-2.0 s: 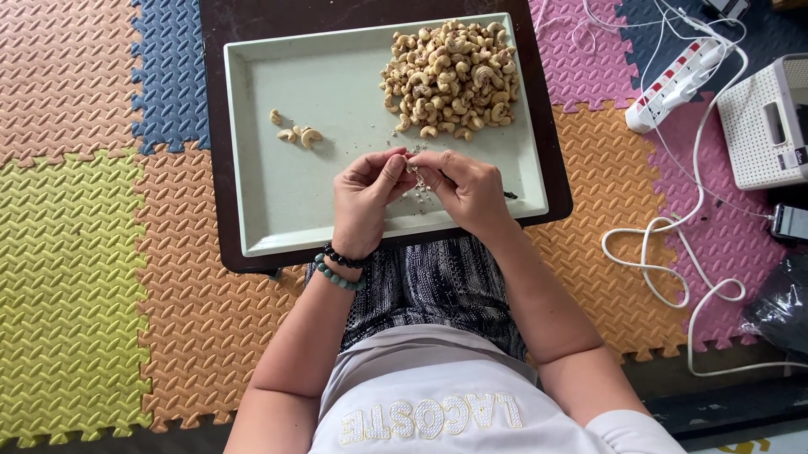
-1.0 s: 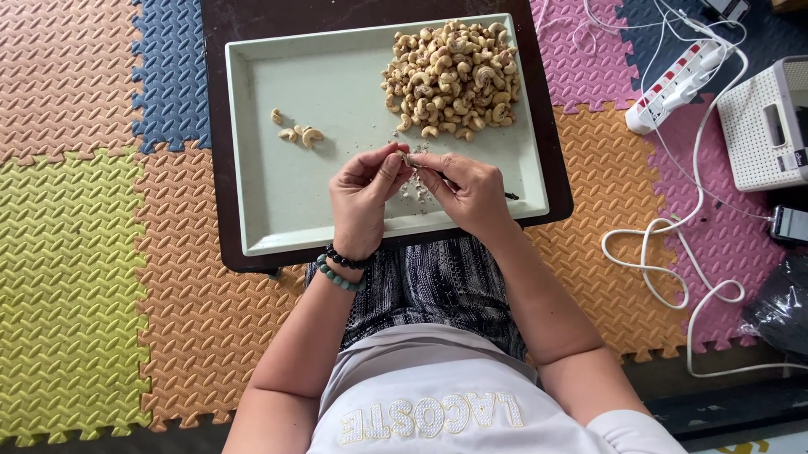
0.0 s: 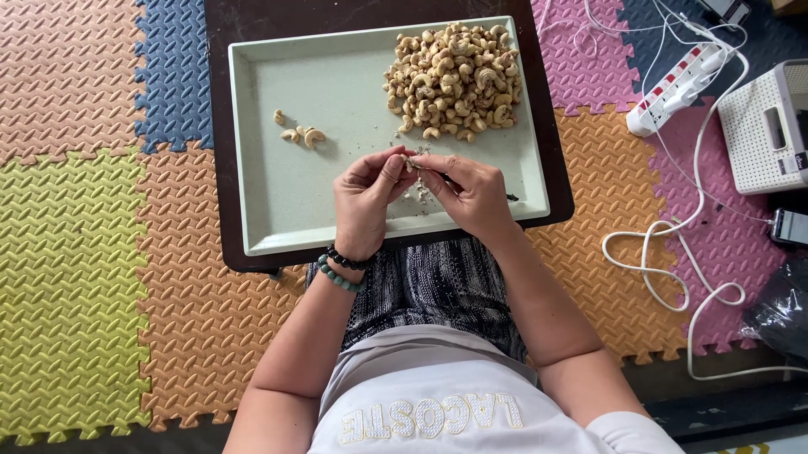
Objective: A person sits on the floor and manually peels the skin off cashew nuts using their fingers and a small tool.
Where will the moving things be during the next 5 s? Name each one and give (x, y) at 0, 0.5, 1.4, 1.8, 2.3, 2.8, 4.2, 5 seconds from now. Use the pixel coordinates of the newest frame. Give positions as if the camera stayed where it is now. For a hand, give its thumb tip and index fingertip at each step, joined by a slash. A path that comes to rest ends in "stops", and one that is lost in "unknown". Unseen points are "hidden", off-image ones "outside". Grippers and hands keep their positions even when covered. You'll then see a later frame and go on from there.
left hand: (395, 158)/(399, 150) (395, 158)/(400, 150) (392, 155)/(395, 151) (406, 162)/(406, 149) (411, 165)/(408, 152) (414, 165)/(409, 160) (417, 170)/(406, 155) (404, 161)/(410, 148)
right hand: (420, 171)/(414, 162) (420, 172)/(414, 161) (419, 172)/(414, 156) (425, 167)/(423, 149) (422, 166)/(420, 150) (428, 165)/(419, 154) (421, 167)/(413, 158) (424, 163)/(422, 144)

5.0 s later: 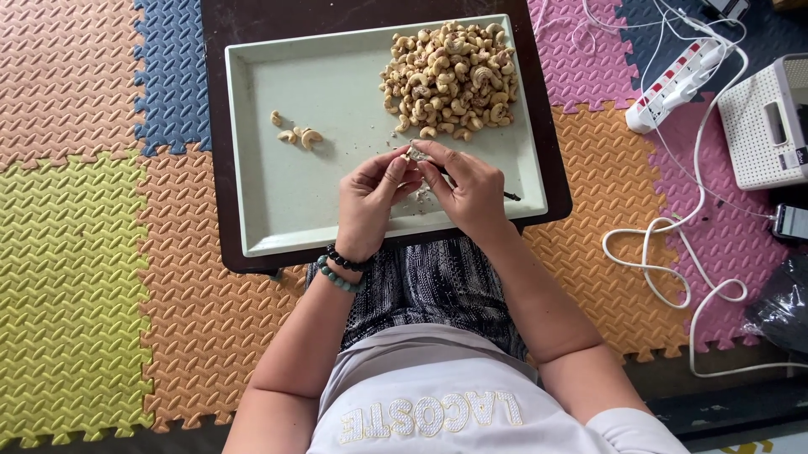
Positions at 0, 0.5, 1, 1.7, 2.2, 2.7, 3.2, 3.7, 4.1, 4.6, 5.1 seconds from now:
small black-handled knife: (462, 178) (487, 169) (483, 150) (450, 157) (451, 173) (448, 175) (457, 175) (385, 274) (419, 259) (411, 304) (406, 269)
cashew nut: (414, 153) (371, 183) (303, 128) (316, 126) stops
cashew nut: (427, 131) (427, 131) (427, 133) (413, 142) (403, 150) (396, 158) (401, 156) (413, 139) (424, 125) hidden hidden
left hand: (401, 162)/(407, 149) (405, 158)/(392, 141) (319, 132)/(310, 114) (412, 157)/(408, 131) (402, 160)/(396, 140) (395, 165)/(392, 148) (405, 165)/(398, 138) (411, 141)/(427, 119) (429, 132)/(428, 110) (397, 103)/(395, 79) (417, 145)/(417, 132)
right hand: (420, 163)/(418, 145) (449, 141)/(450, 118) (433, 144)/(424, 107) (413, 148)/(418, 106) (412, 161)/(406, 148) (411, 165)/(404, 155) (407, 174)/(413, 137) (347, 273)/(308, 265) (376, 249)/(379, 210) (380, 311)/(386, 283) (349, 294)/(349, 257)

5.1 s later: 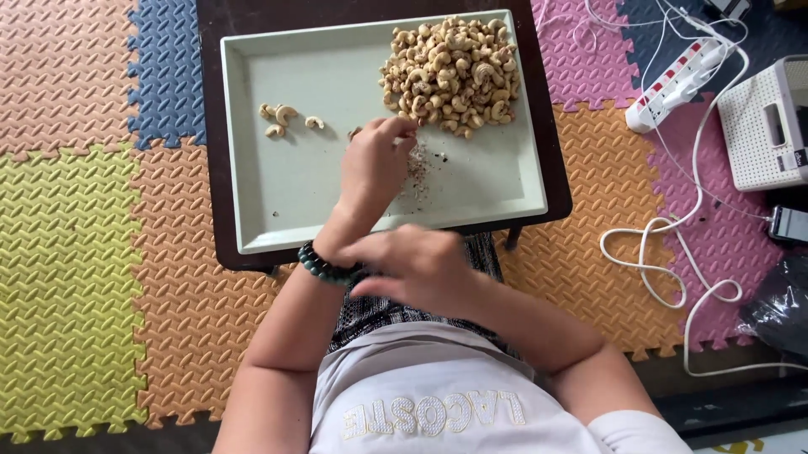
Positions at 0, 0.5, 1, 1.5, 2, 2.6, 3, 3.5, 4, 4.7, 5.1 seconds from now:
small black-handled knife: (404, 266) (392, 269) (420, 222) (521, 128) (486, 136) (473, 163) (466, 167) (461, 170) (468, 175) stops
cashew nut: hidden hidden hidden (306, 124) (323, 135) hidden hidden hidden hidden hidden hidden
cashew nut: hidden hidden hidden hidden hidden hidden (421, 146) (401, 151) (407, 149) stops
left hand: (415, 142)/(415, 129) (425, 150)/(429, 138) (410, 139)/(411, 129) (316, 120)/(318, 108) (430, 144)/(433, 119) (337, 106)/(338, 99) (415, 156)/(412, 135) (403, 162)/(396, 138) (408, 160)/(404, 133) (414, 152)/(409, 126) (414, 153)/(408, 128)
right hand: (346, 291)/(346, 254) (335, 295)/(309, 264) (359, 255)/(346, 206) (479, 111)/(475, 71) (436, 136)/(461, 70) (443, 136)/(446, 118) (431, 151)/(432, 140) (424, 153)/(425, 139) (431, 156)/(432, 147) (427, 152)/(422, 139) (425, 153)/(418, 139)

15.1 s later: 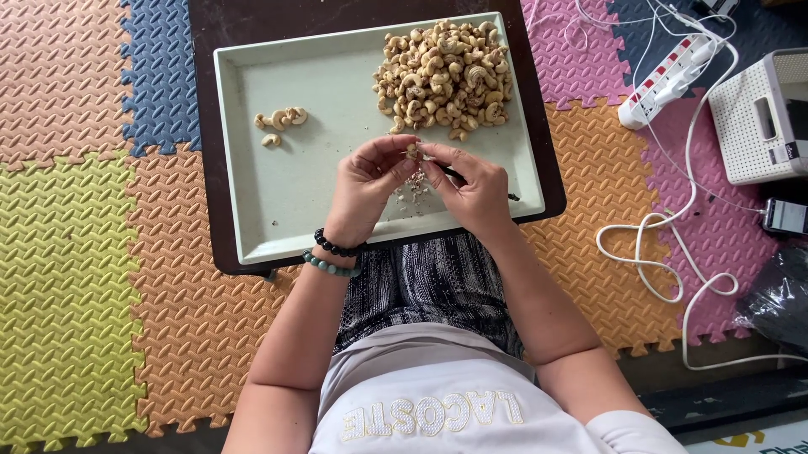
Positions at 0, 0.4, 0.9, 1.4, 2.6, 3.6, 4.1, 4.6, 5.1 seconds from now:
left hand: (415, 161)/(411, 136) (417, 162)/(410, 137) (411, 157)/(412, 142) (410, 154)/(411, 136) (411, 156)/(413, 141) (405, 150)/(413, 132) (399, 144)/(412, 146) (412, 152)/(410, 128) (417, 155)/(410, 136)

